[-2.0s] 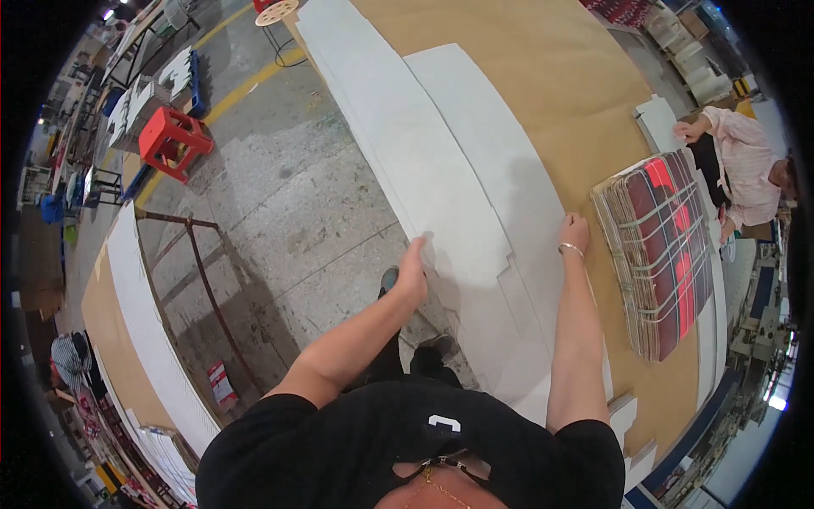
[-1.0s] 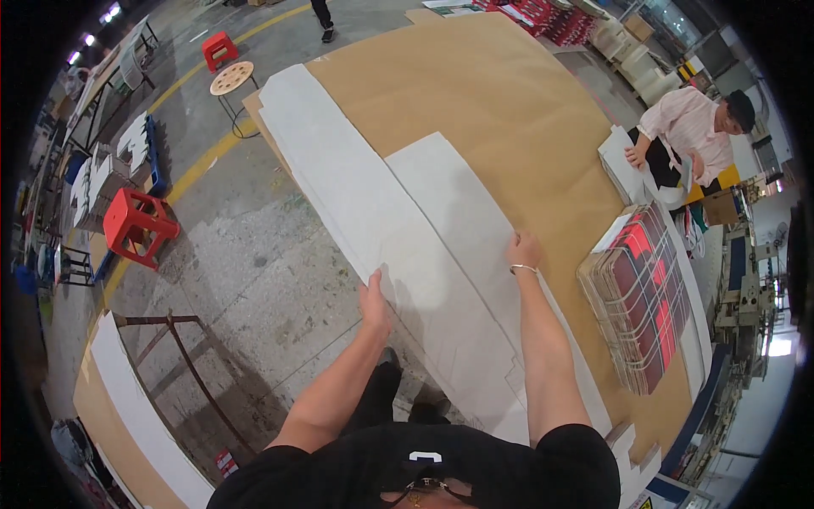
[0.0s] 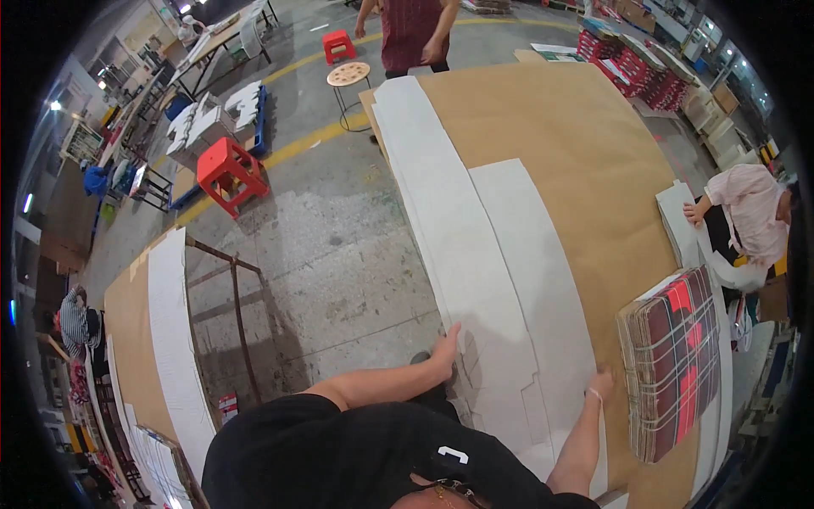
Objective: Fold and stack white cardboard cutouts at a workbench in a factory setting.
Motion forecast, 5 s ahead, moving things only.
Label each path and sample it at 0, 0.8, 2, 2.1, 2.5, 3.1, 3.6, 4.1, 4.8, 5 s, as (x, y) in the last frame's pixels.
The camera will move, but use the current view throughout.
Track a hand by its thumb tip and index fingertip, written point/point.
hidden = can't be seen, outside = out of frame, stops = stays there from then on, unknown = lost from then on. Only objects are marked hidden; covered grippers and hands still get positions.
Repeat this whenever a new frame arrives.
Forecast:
long fanned-out stack of white cardboard cutouts: (502, 286) (489, 277) (450, 218) (456, 227) (435, 197) (421, 183) (466, 234) (469, 247) (473, 261) (466, 256)
left hand: (453, 323)/(455, 332) (436, 242)/(429, 261) (405, 169)/(381, 182) (392, 155)/(376, 163) (367, 108)/(376, 115) (370, 104)/(380, 111) (400, 202)/(412, 234) (415, 237)/(430, 255) (420, 252)/(434, 271) (425, 259)/(437, 278)
right hand: (597, 367)/(598, 361) (572, 285)/(574, 282) (450, 146)/(457, 146) (451, 142)/(458, 142) (429, 115)/(436, 114) (427, 107)/(432, 106) (544, 207)/(549, 203) (536, 212)/(539, 202) (529, 234)/(529, 227) (484, 229)/(486, 226)

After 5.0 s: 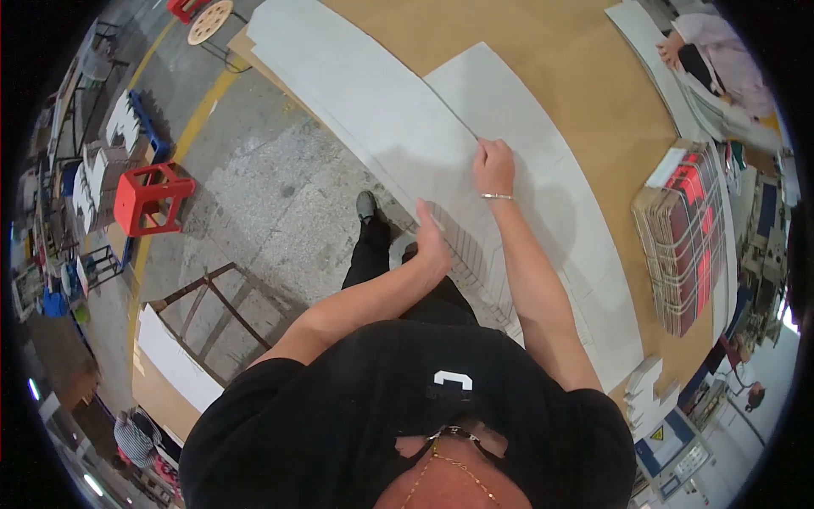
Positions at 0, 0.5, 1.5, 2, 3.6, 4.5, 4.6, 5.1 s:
long fanned-out stack of white cardboard cutouts: (471, 191) (451, 157) (409, 114) (414, 116) (442, 141) (416, 108) (412, 106) (423, 128)
left hand: (421, 205)/(438, 214) (332, 145)/(328, 134) (315, 41)/(305, 42) (318, 51)/(313, 50) (313, 49)/(310, 45) (291, 73)/(297, 76) (289, 69)/(296, 73) (310, 88)/(322, 100)
right hand: (480, 149)/(480, 142) (469, 167)/(483, 140) (459, 181)/(478, 156) (461, 186)/(478, 158) unknown

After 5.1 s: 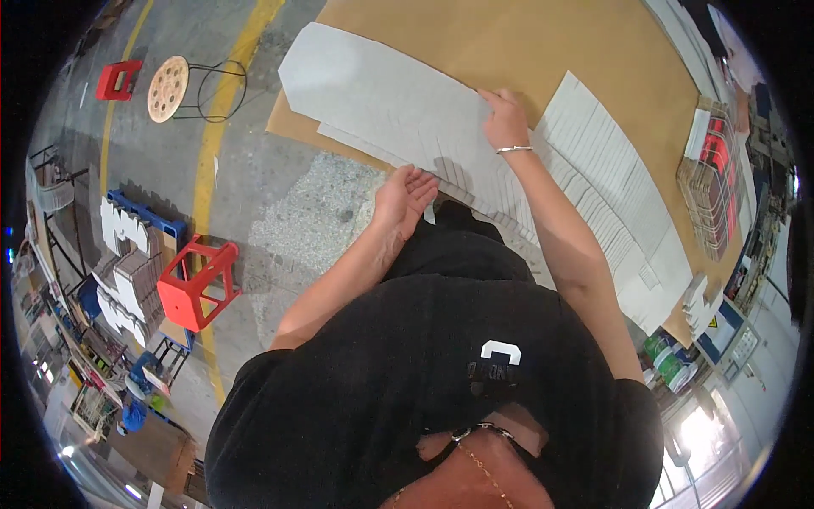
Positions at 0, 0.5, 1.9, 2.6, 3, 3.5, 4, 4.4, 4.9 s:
long fanned-out stack of white cardboard cutouts: (541, 185) (518, 166) (575, 210) (550, 190) (545, 185) (546, 184) (561, 188) (568, 196) (569, 196)
left hand: (407, 164)/(421, 170) (446, 170)/(444, 160) (457, 156)/(446, 151) (453, 158)/(438, 154) (440, 178)/(439, 174) (439, 178)/(443, 180) (463, 196)/(469, 199) (522, 231)/(527, 238) (533, 236)/(535, 240)
right hand: (492, 111)/(481, 94) (535, 133)/(535, 112) (567, 249)/(557, 244) (569, 255)/(557, 248) (563, 192)/(561, 174) (530, 143)/(520, 121) (581, 158)/(573, 137) (590, 193)/(579, 173) (590, 193)/(581, 173)

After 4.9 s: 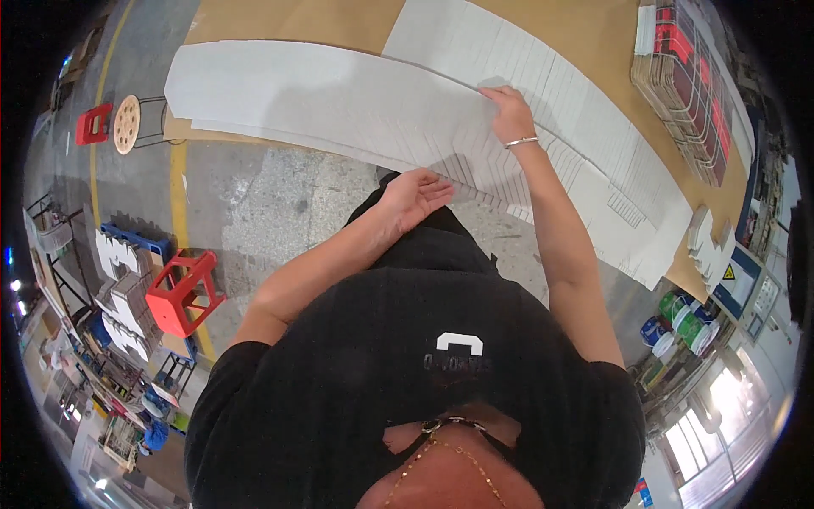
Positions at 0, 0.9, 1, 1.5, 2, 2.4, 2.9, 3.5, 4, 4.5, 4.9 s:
long fanned-out stack of white cardboard cutouts: (471, 117) (497, 126) (496, 125) (492, 124) (505, 132) (506, 135) (518, 139) (519, 141) (529, 147) stops
left hand: (430, 171)/(439, 176) (467, 148)/(457, 145) (464, 145)/(453, 145) (455, 142)/(446, 144) (470, 144)/(458, 136) (461, 137)/(451, 138) (474, 140)/(463, 133) (525, 172)/(517, 169) (528, 178)/(518, 166) (533, 216)/(550, 185) (536, 216)/(551, 186)
right hand: (503, 109)/(483, 88) (523, 185)/(531, 158) (519, 186)/(527, 158) unknown

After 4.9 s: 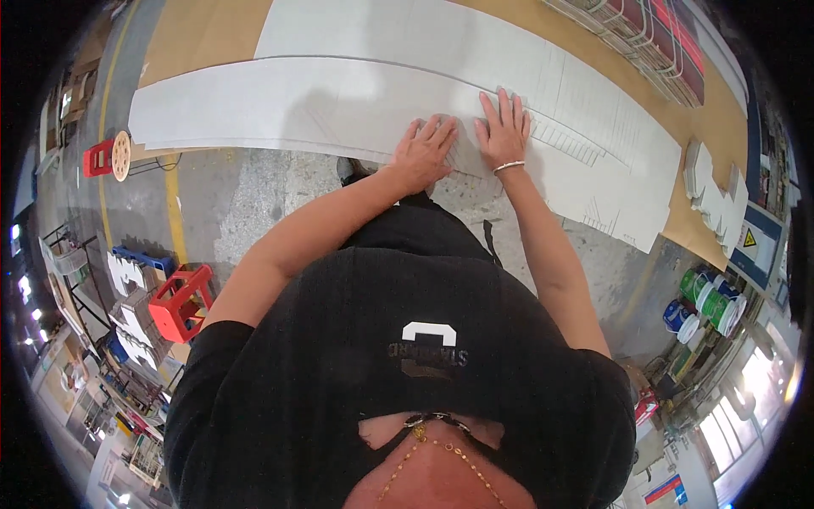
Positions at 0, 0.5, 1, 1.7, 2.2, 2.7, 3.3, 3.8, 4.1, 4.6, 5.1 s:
long fanned-out stack of white cardboard cutouts: (410, 92) (410, 92) (406, 93) (389, 90) (366, 82) (350, 93) (389, 97) (389, 91) (354, 94) (320, 92) (249, 93)
left hand: (449, 169)/(455, 130) (437, 157)/(432, 127) (409, 152)/(420, 158) (323, 140)/(330, 135) (255, 150)/(253, 148) (128, 150)/(123, 143) (127, 139)/(144, 126) (159, 145)/(178, 124) (212, 126)/(214, 123) (186, 133)/(187, 129) (144, 143)/(147, 139)

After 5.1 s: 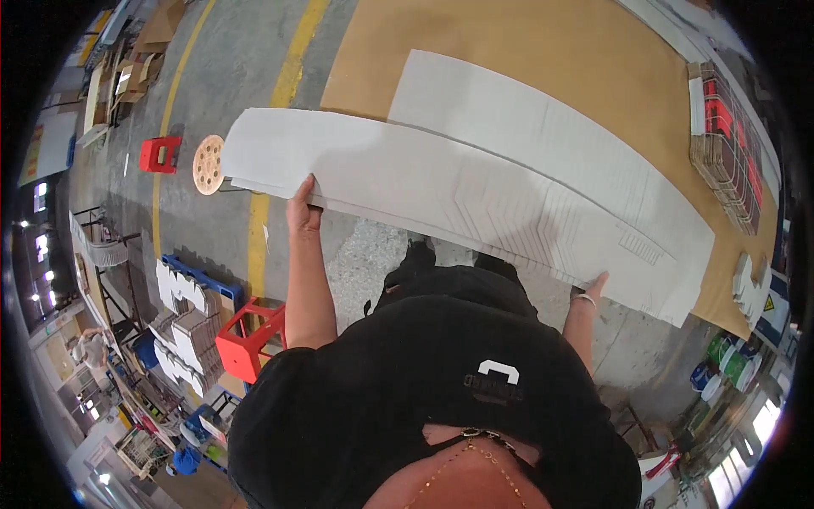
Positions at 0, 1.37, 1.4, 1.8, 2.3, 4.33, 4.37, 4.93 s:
long fanned-out stack of white cardboard cutouts: (490, 178) (508, 179) (499, 175) (508, 180) (497, 181) (658, 244) stops
left hand: (309, 177)/(306, 171) (274, 173)/(284, 164) (272, 176)/(281, 166) (283, 166)/(292, 160) (285, 177)/(298, 165) (721, 285)/(712, 281) (724, 282)/(714, 278) (726, 263)/(711, 263)
right hand: (610, 271)/(597, 270) (550, 245)/(540, 251) (549, 243)/(538, 249) (555, 253)/(547, 253) (558, 251)/(545, 247) (722, 334)/(720, 335) (727, 329)/(727, 330) (761, 283)/(756, 288)

